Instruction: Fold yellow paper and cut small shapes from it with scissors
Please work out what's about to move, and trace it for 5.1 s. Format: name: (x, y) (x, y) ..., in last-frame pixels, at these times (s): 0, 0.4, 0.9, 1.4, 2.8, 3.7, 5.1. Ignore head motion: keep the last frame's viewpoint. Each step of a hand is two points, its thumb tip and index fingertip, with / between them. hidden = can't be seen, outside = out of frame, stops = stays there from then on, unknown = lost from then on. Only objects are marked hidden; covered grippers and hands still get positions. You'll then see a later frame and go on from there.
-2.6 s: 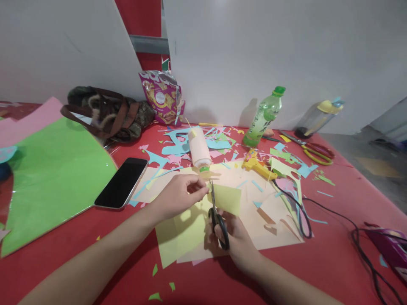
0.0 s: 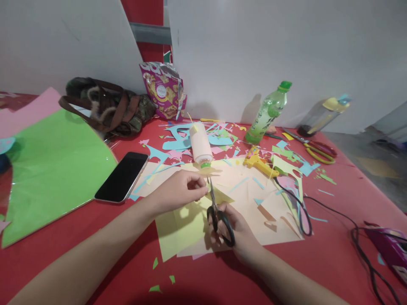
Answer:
small yellow paper piece: (220, 195) (215, 195) (222, 194) (223, 194) (208, 192) (205, 193) (204, 176)

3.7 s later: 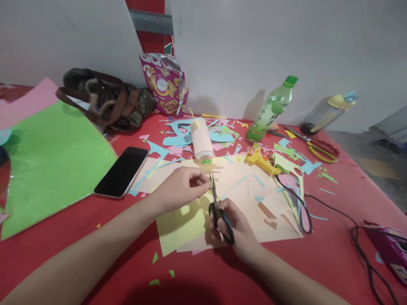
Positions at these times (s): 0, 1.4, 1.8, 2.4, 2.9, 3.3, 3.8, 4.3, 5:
black-handled scissors: (216, 208) (215, 209) (216, 209) (217, 208) (218, 207) (217, 208) (216, 209) (216, 209) (223, 201)
small yellow paper piece: (206, 190) (205, 172) (206, 173) (210, 176) (210, 176) (205, 171) (207, 173) (207, 174) (200, 192)
right hand: (220, 220)/(223, 216) (217, 218)/(224, 218) (220, 221)/(223, 217) (220, 223)/(219, 216) (222, 221)/(220, 216) (220, 222)/(221, 217) (221, 223)/(222, 218) (219, 222)/(222, 218) (225, 210)/(228, 210)

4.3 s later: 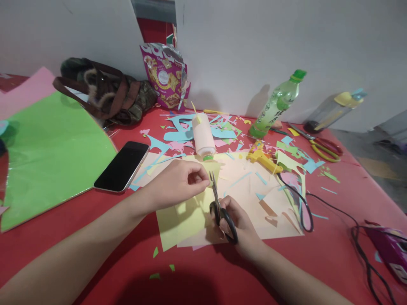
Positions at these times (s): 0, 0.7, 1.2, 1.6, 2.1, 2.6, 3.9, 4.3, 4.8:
black-handled scissors: (218, 206) (225, 198) (240, 192) (235, 194) (236, 192) (236, 193) (239, 189) stops
small yellow paper piece: (210, 170) (202, 188) (201, 185) (201, 184) (201, 182) (199, 182) (217, 200) stops
tiny yellow paper cutout: hidden (210, 182) (217, 198) (218, 204) (220, 203) (220, 203) (225, 193) stops
left hand: (205, 182)/(205, 187) (207, 181)/(205, 186) (212, 195)/(212, 201) (213, 202)/(214, 209) (194, 184)/(196, 178) (193, 184)/(200, 172) (222, 198)/(217, 205) (222, 199)/(219, 208) (228, 198)/(222, 207)
right hand: (222, 219)/(224, 215) (227, 207)/(229, 207) (224, 201)/(240, 196) (221, 204)/(238, 196) (222, 202)/(238, 195) (222, 204)/(237, 195) (226, 199)/(243, 191) stops

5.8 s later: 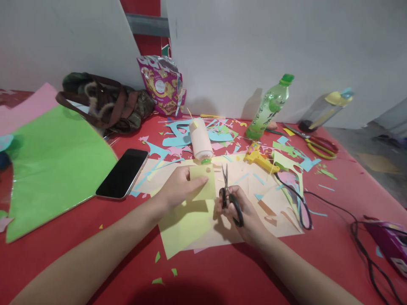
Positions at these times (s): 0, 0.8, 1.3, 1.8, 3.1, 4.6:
black-handled scissors: (228, 194) (219, 202) (219, 203) (220, 203) (222, 203) (217, 207)
small yellow paper piece: (203, 182) (202, 184) (202, 186) (203, 187) (206, 190) (196, 190)
tiny yellow paper cutout: (209, 173) (208, 174) (210, 175) (210, 175) (212, 179) (206, 181)
left hand: (211, 178)/(211, 179) (205, 180)/(205, 182) (208, 182)/(210, 182) (209, 183)/(210, 185) (211, 186)/(216, 185) (203, 188)/(202, 190)
right hand: (228, 204)/(230, 197) (224, 214)/(224, 209) (225, 213)/(224, 208) (225, 213)/(225, 209) (228, 214)/(226, 207) (224, 218)/(225, 211)

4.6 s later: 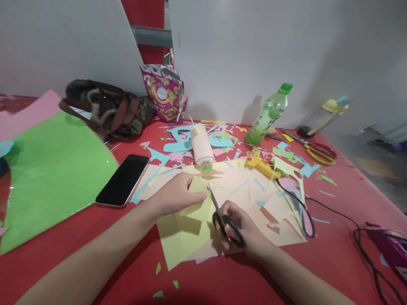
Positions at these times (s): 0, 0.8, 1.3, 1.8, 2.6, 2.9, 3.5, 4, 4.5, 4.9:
black-handled scissors: (219, 215) (229, 206) (227, 213) (226, 212) (241, 202) (241, 202) (241, 202) (223, 214) stops
small yellow paper piece: (198, 197) (197, 196) (211, 219) (214, 217) (220, 200) (220, 200) (218, 198) (202, 175) (208, 184) (207, 186)
left hand: (205, 196)/(204, 197) (205, 196)/(206, 197) (213, 228)/(206, 226) (214, 223)/(206, 228) (225, 209)/(223, 214) (224, 210)/(222, 218) (223, 205)/(220, 214) (210, 184)/(209, 196) (213, 194)/(214, 203) (216, 194)/(216, 204)
right hand: (227, 228)/(227, 220) (232, 222)/(233, 207) (214, 229)/(230, 209) (216, 224)/(229, 207) (226, 209)/(242, 199) (227, 210)/(243, 200) (226, 209)/(241, 201) (227, 227)/(225, 213) (228, 225)/(225, 215) (229, 224)/(225, 214)

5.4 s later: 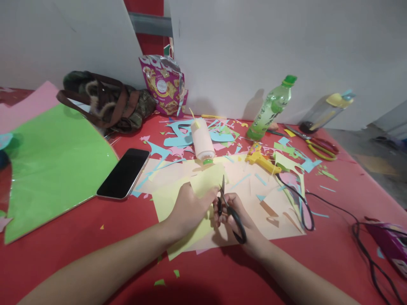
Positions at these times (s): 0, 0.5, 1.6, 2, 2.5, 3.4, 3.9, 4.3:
black-handled scissors: (225, 205) (225, 206) (225, 206) (225, 207) (227, 207) (224, 209) (221, 211) (218, 213)
left hand: (217, 187)/(216, 195) (218, 188)/(216, 200) (218, 187)/(217, 197) (216, 188)/(214, 199) (216, 190)/(213, 201) (212, 191)/(207, 202) (208, 193)/(201, 202) (203, 189)/(198, 198)
right hand: (230, 215)/(226, 207) (229, 215)/(225, 209) (230, 217)/(227, 210) (230, 218)/(226, 210) (235, 221)/(227, 210) (232, 222)/(226, 213) (229, 225)/(224, 216) (225, 228)/(222, 216)

